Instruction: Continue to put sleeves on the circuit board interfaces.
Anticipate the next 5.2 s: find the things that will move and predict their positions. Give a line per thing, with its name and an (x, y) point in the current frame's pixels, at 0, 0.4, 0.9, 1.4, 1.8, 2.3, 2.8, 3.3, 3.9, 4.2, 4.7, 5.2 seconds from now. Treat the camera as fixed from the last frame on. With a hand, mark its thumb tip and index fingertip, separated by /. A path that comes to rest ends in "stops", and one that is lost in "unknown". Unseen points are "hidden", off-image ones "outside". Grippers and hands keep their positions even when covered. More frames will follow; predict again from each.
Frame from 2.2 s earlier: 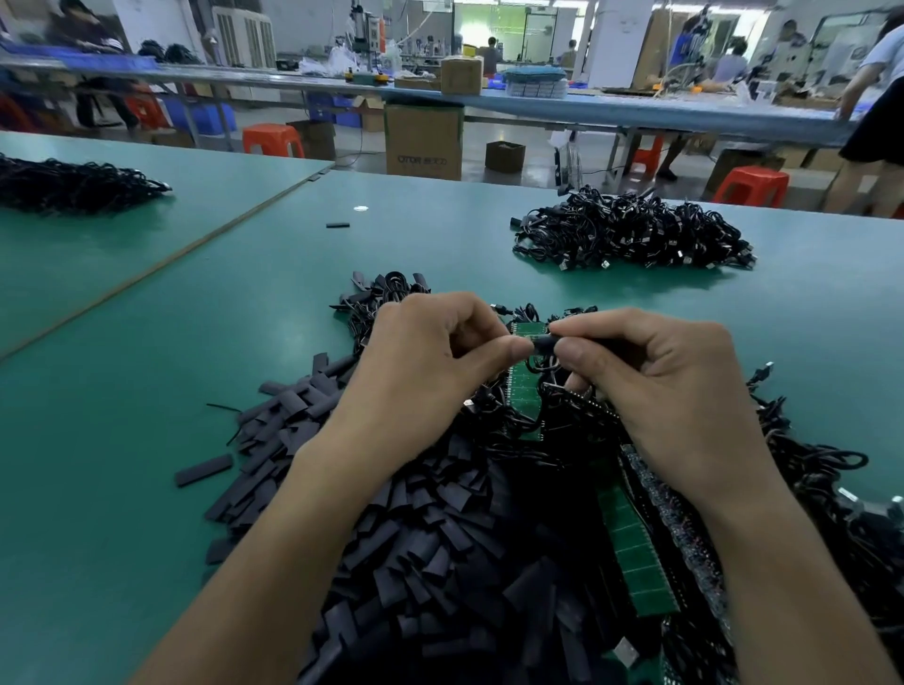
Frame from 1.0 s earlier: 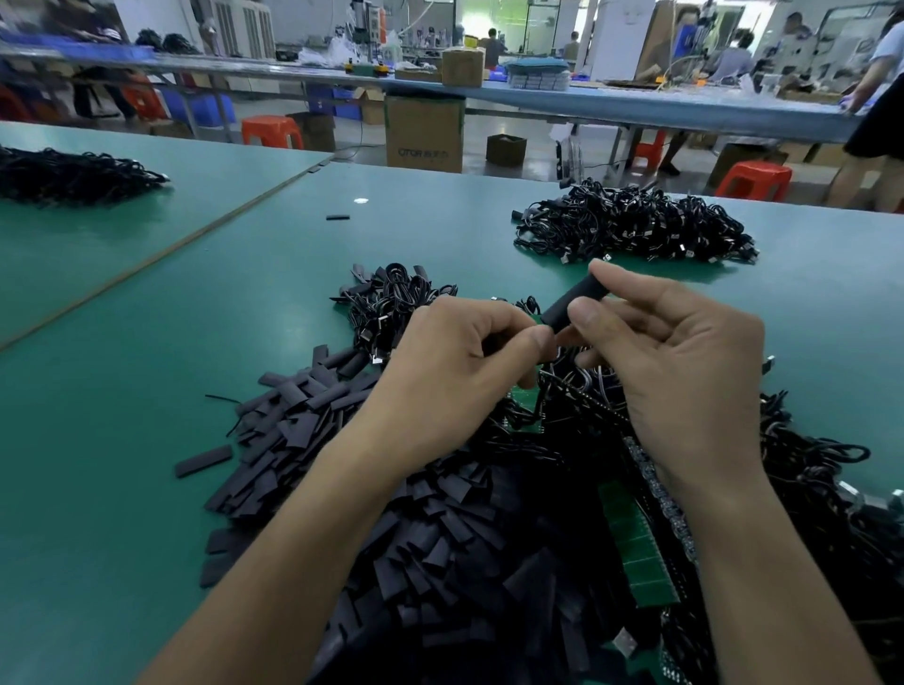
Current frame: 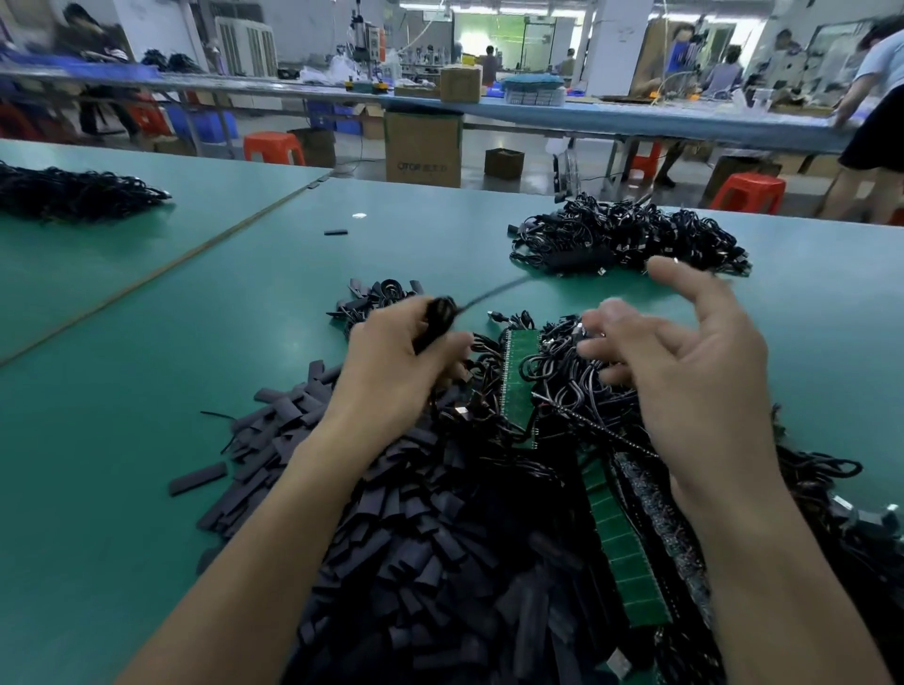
black coiled cable with small circuit board: (441, 316) (390, 269) (388, 305) (388, 305) (388, 305) hidden hidden hidden hidden hidden hidden hidden
black heat-shrink sleeve: (572, 261) (366, 207) (336, 286) stops
black coiled cable with small circuit board: hidden hidden (540, 367) (544, 380) (519, 377) (323, 286) (365, 249) (398, 258) (539, 317) (537, 319) (549, 324) (551, 330)
black heat-shrink sleeve: hidden hidden hidden hidden hidden hidden hidden (518, 343) (656, 304) (639, 318) (637, 323) (633, 329)
green circuit board strip: (596, 427) (589, 422) (610, 382) (601, 390) (597, 389) (601, 417) (606, 446) stops
left hand: (464, 338)/(464, 336) (416, 272)/(393, 263) (531, 300)/(525, 322) (559, 367)/(551, 379) (552, 323)/(537, 362) (336, 229)/(368, 230) (369, 239)/(361, 230) (416, 245)/(425, 226) (553, 326)/(562, 303) (549, 330)/(559, 309) (553, 335)/(564, 320) (554, 337)/(568, 322)
right hand: (608, 297)/(638, 257) (542, 435)/(524, 382) (557, 387)/(575, 379) (546, 395)/(552, 389) (547, 399)/(567, 396) (456, 415)/(477, 401) (358, 494)/(386, 485) (467, 332)/(450, 331) (609, 294)/(629, 260) (613, 312)/(618, 275) (609, 316)/(615, 281) (605, 329)/(609, 290)

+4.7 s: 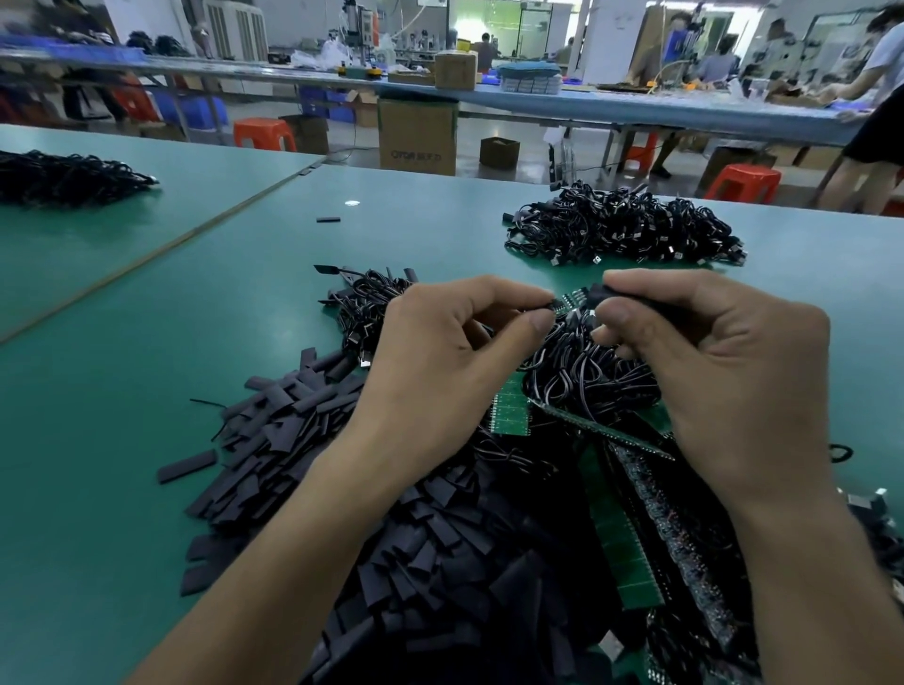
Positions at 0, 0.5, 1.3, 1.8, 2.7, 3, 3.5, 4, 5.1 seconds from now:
black coiled cable with small circuit board: (544, 306) (545, 313) (550, 313) (554, 323) (552, 335) (546, 340) (554, 340) (551, 337) (536, 330)
black heat-shrink sleeve: (634, 304) (630, 311) (628, 307) (630, 324) (611, 335) (607, 345) (609, 340) (616, 338) (594, 289)
left hand: (548, 318)/(560, 303) (549, 320)/(563, 304) (553, 324)/(556, 318) (552, 334)/(562, 321) (551, 335)/(542, 369) (542, 340)/(535, 371) (550, 339)/(536, 375) (543, 330)/(533, 365) (544, 330)/(554, 353)
right hand: (605, 297)/(612, 261) (601, 311)/(606, 271) (598, 300)/(606, 269) (599, 328)/(603, 285) (584, 332)/(581, 307) (583, 352)/(576, 315) (598, 338)/(586, 317) (577, 355)/(577, 305) (585, 297)/(619, 242)

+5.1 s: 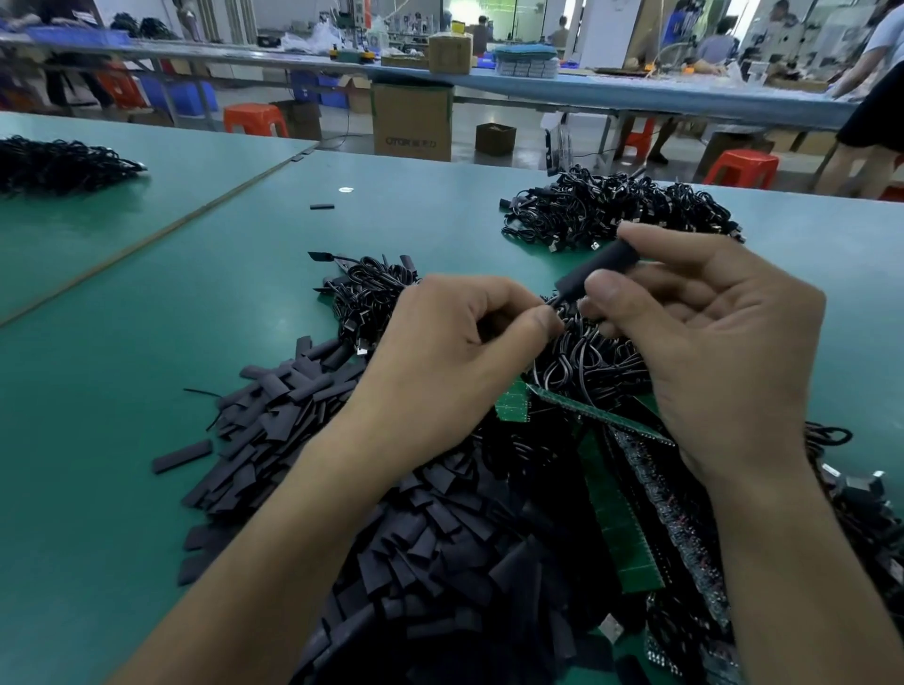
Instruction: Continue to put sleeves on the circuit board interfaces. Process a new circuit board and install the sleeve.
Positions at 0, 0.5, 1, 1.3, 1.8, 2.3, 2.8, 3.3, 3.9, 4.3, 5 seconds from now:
black coiled cable with small circuit board: (537, 311) (523, 311) (529, 331) (456, 280) (383, 259) (389, 280) (389, 280) (389, 280) hidden hidden hidden
black heat-shrink sleeve: (596, 270) (581, 267) (652, 244) (551, 209) hidden hidden hidden hidden hidden hidden hidden
black coiled cable with small circuit board: hidden hidden hidden hidden hidden (571, 363) (560, 374) (548, 389) (342, 227) (399, 217) (442, 236)
green circuit board strip: (599, 415) (599, 415) (599, 415) (599, 415) (597, 375) (612, 373) (604, 381) (598, 393) (574, 440) (607, 427) (607, 427)
left hand: (545, 312)/(555, 336) (546, 307)/(552, 336) (572, 382)/(557, 311) (491, 281)/(491, 280) (390, 276)/(393, 253) (582, 360)/(575, 353) (568, 387)/(564, 386) (583, 369)/(569, 378) (384, 169)/(397, 183) (402, 216)/(395, 146) (461, 223)/(466, 215)
right hand: (587, 278)/(622, 220) (583, 264)/(608, 209) (653, 241)/(680, 210) (644, 246)/(659, 207) (540, 383)/(535, 358) (557, 389)/(589, 375) (547, 406)/(573, 394) (551, 422)/(578, 408) (523, 463)/(536, 440) (432, 450)/(424, 440) (417, 439)/(420, 434)

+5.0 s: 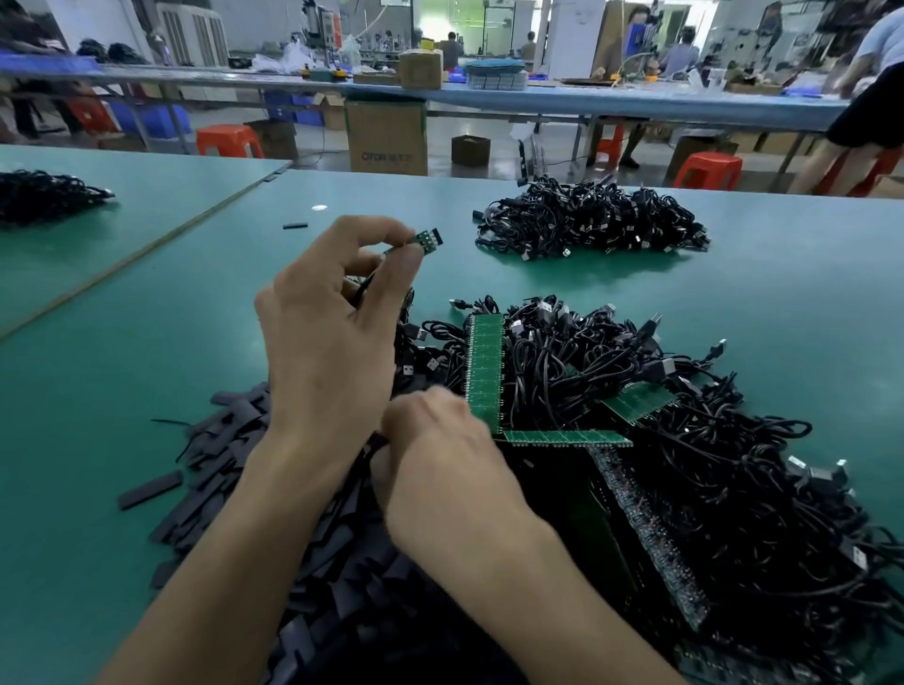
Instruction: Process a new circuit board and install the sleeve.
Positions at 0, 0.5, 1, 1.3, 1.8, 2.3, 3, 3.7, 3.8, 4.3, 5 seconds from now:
black coiled cable with small circuit board: (395, 257) (438, 290) (472, 298) (477, 303) (484, 312) (478, 315) (495, 332) (508, 332) (503, 331) (500, 339) (493, 335)
black heat-shrink sleeve: hidden (577, 292) (576, 294) (583, 292) (581, 298) (571, 302) (566, 320) (575, 327) (575, 327) (556, 332) (550, 284)
left hand: (415, 243)/(418, 236) (455, 290)/(469, 267) (487, 302)/(502, 287) (494, 307)/(508, 286) (506, 314)/(517, 293) (504, 314)/(515, 297) (505, 325)/(523, 312) (510, 322)/(493, 362) (504, 320)/(498, 361) (507, 334)/(517, 358) (522, 328)/(539, 346)
right hand: (387, 459)/(390, 454) (557, 282)/(553, 258) (547, 299)/(558, 255) (544, 299)/(566, 255) (549, 300)/(564, 266) (537, 309)/(556, 259) (536, 336)/(541, 287) (545, 334)/(546, 307) (545, 333)/(546, 304) (530, 337)/(531, 298) (543, 288)/(569, 225)

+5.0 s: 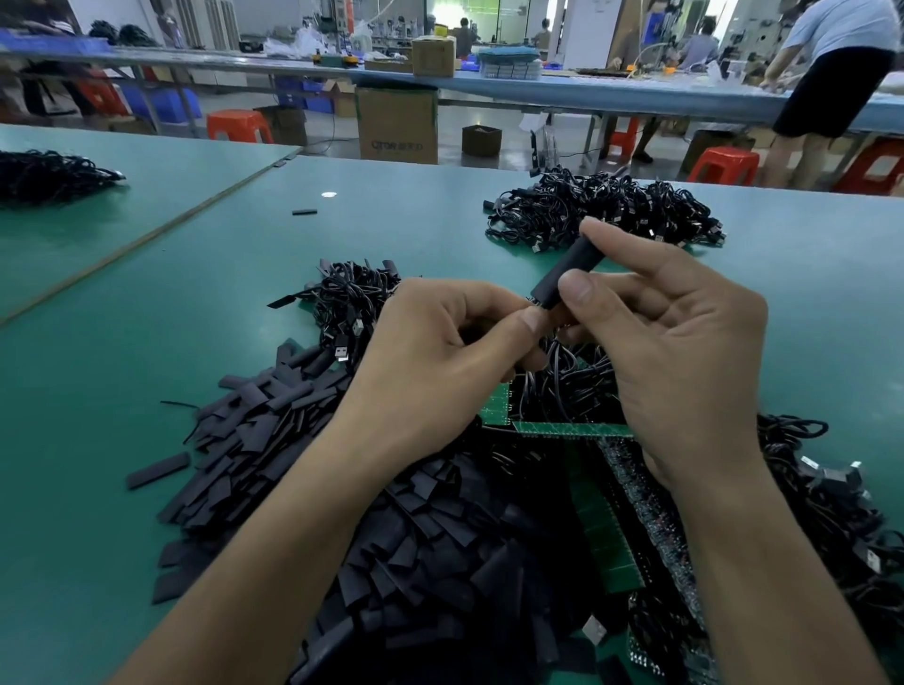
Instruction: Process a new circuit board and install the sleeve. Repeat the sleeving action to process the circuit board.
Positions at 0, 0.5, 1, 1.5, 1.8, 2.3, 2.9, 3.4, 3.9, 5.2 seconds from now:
black coiled cable with small circuit board: (520, 314) (513, 317) (488, 336) (404, 239) (337, 291) (337, 291) (337, 291) (337, 291) hidden hidden
black heat-shrink sleeve: (568, 271) (574, 278) (620, 250) hidden hidden hidden hidden hidden hidden hidden
black coiled cable with small circuit board: hidden hidden hidden hidden hidden (545, 379) (552, 364) (502, 344) (365, 263) (474, 281)
green circuit board strip: (576, 429) (576, 429) (576, 429) (558, 424) (561, 386) (581, 377) (589, 370) (584, 377) hidden (590, 419)
left hand: (536, 317)/(553, 335) (546, 315)/(562, 335) (531, 360)/(525, 353) (420, 233)/(394, 231) (426, 264)/(411, 257) (552, 370)/(542, 374) (557, 357)/(562, 370) (527, 274)/(533, 301) (386, 219)/(405, 217) (488, 279)/(490, 272)
right hand: (560, 275)/(590, 210) (573, 265)/(597, 225) (647, 243)/(674, 196) (534, 435)/(503, 402) (522, 396)/(536, 391) (540, 391)/(555, 380) (548, 383)/(563, 385) (540, 390)/(564, 386) (410, 409)/(433, 419) (590, 258)/(585, 236)

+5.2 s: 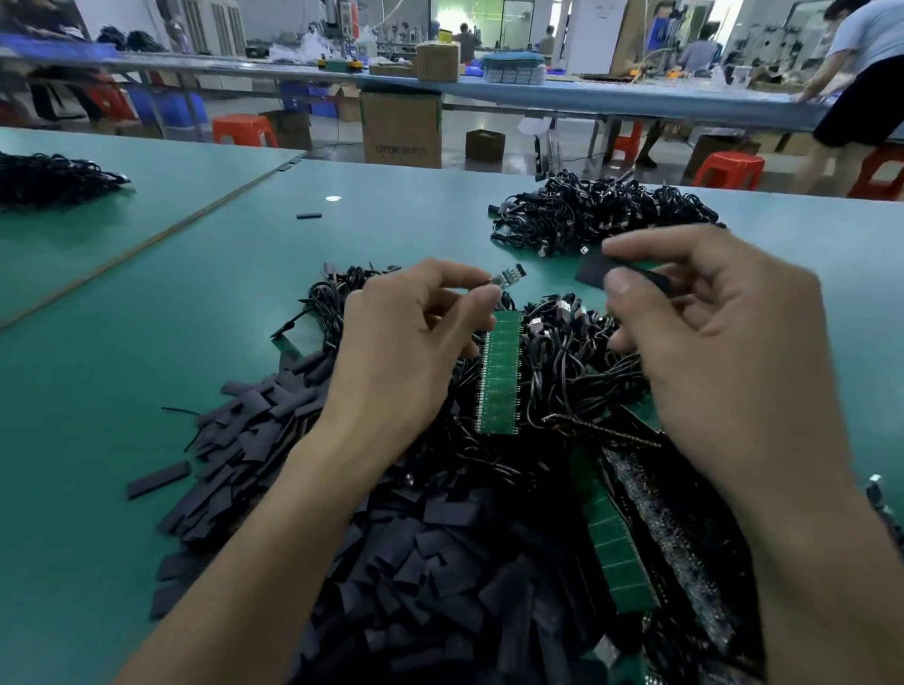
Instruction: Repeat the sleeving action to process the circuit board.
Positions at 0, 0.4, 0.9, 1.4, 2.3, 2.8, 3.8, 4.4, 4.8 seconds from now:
black coiled cable with small circuit board: (483, 288) (515, 300) (536, 307) (543, 313) (549, 333) (534, 335) (534, 336) (544, 344) (546, 347)
black heat-shrink sleeve: (621, 275) (608, 303) (626, 301) (615, 310) (609, 338) (605, 340) (601, 335) (593, 342) (599, 313)
left hand: (497, 286)/(500, 280) (524, 307)/(529, 296) (545, 315)/(548, 308) (549, 319)/(555, 321) (549, 345)/(564, 324) (541, 349)/(529, 344) (535, 350)/(532, 363) (542, 354)/(541, 370) (540, 359)/(558, 367)
right hand: (605, 265)/(601, 243) (576, 306)/(586, 272) (601, 294)/(606, 272) (588, 311)/(596, 281) (590, 353)/(578, 316) (584, 341)/(581, 317) (581, 331)/(574, 313) (561, 343)/(565, 319) (568, 328)/(588, 265)

